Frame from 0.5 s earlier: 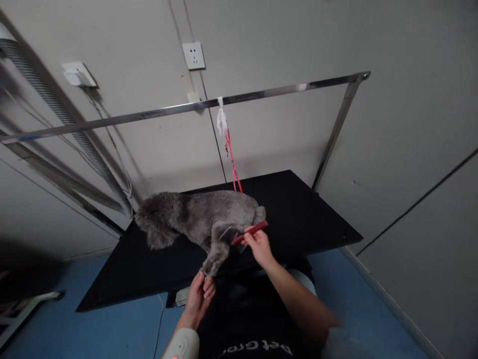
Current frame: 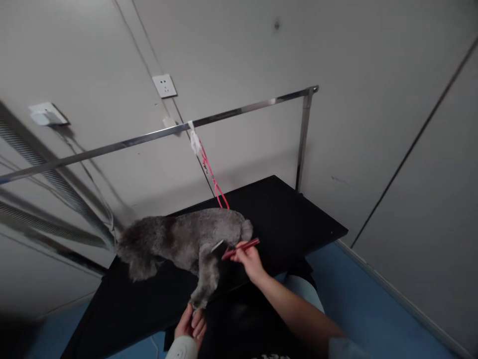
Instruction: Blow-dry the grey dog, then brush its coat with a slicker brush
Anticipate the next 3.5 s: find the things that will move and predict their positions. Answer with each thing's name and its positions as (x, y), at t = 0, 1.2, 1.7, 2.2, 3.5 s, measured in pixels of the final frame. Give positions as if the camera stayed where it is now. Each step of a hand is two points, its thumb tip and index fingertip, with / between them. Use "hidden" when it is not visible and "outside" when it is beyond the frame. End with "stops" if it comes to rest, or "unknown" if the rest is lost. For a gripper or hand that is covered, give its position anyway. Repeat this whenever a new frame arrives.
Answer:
red-handled slicker brush: hidden (246, 228) (244, 232) (238, 244) (236, 237)
left hand: (195, 306)/(193, 318) (210, 304)/(208, 316) (227, 250)/(226, 248) (225, 253)/(230, 251) (238, 255)/(241, 251)

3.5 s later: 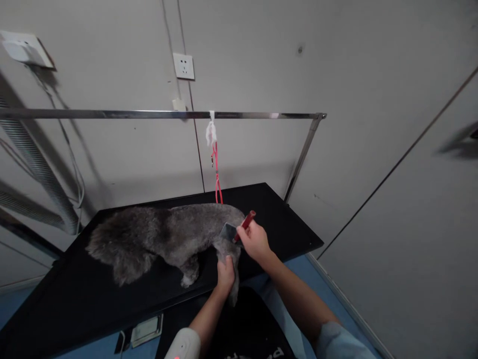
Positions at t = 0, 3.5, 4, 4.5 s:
red-handled slicker brush: (237, 233) (241, 300) (243, 287) (240, 266)
grey dog: (168, 237) hidden hidden (167, 226)
right hand: (235, 231)/(238, 234) (236, 306)/(233, 308) (236, 306)/(227, 300) (236, 301)/(227, 297)

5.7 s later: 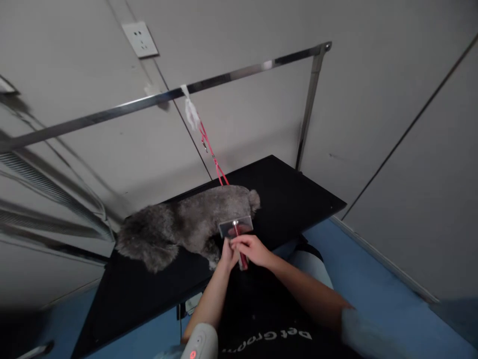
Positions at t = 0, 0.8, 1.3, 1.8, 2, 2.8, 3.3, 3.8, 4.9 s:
red-handled slicker brush: (238, 234) (223, 244) (212, 226) (203, 250) (218, 215) (190, 269) (223, 209) (202, 245) (208, 296)
grey dog: (187, 223) (198, 223) (194, 218) (195, 223) (194, 226) (191, 230) (197, 236) (194, 233) (202, 227)
left hand: (230, 232)/(237, 238) (223, 191)/(217, 201) (207, 190)/(203, 199) (203, 189)/(199, 200) (202, 190)/(199, 200) (200, 201)/(194, 210) (202, 210)/(198, 214) (195, 207)/(194, 212) (185, 263)/(188, 264)
right hand: (241, 260)/(234, 260) (221, 246)/(215, 247) (209, 244)/(207, 245) (204, 245)/(206, 246) (210, 232)/(211, 231) (191, 254)/(192, 259) (208, 229)/(209, 231) (198, 247)/(200, 250) (201, 305)/(209, 306)

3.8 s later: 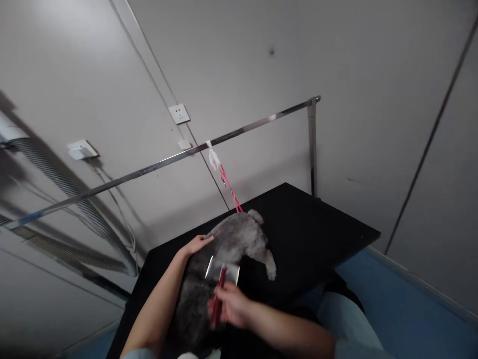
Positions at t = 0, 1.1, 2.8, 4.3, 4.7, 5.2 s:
red-handled slicker brush: (222, 279) (229, 345) (263, 263) (258, 283) (265, 280) (251, 283)
grey dog: (213, 266) (221, 259) hidden (240, 254) (238, 260) (237, 263)
left hand: (214, 238)/(212, 244) (204, 301)/(206, 303) unknown
right hand: (218, 281)/(219, 285) (222, 356)/(231, 358) (263, 265)/(264, 266) (257, 259)/(258, 257) (259, 271)/(258, 278) (250, 265)/(253, 261)

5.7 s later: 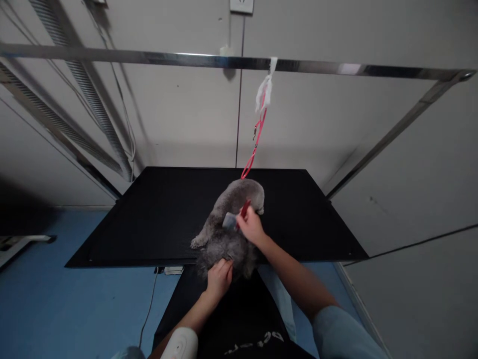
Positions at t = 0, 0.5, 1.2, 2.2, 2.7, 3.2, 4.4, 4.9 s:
red-handled slicker brush: (238, 219) (238, 228) (241, 247) (235, 246) (235, 243) (239, 235) (248, 219) (237, 226)
left hand: (229, 265)/(233, 261) (229, 265)/(234, 260) (229, 262)/(227, 252) (230, 267)/(233, 265) (229, 266)/(233, 264) (229, 265)/(234, 262) (224, 253)/(225, 254) (234, 263)/(237, 260)
right hand: (234, 221)/(236, 217) (233, 226)/(235, 222) (245, 234)/(246, 230) (237, 230)/(239, 227) (238, 231)/(240, 227) (240, 230)/(242, 226) (243, 215)/(245, 212) (233, 221)/(235, 218)

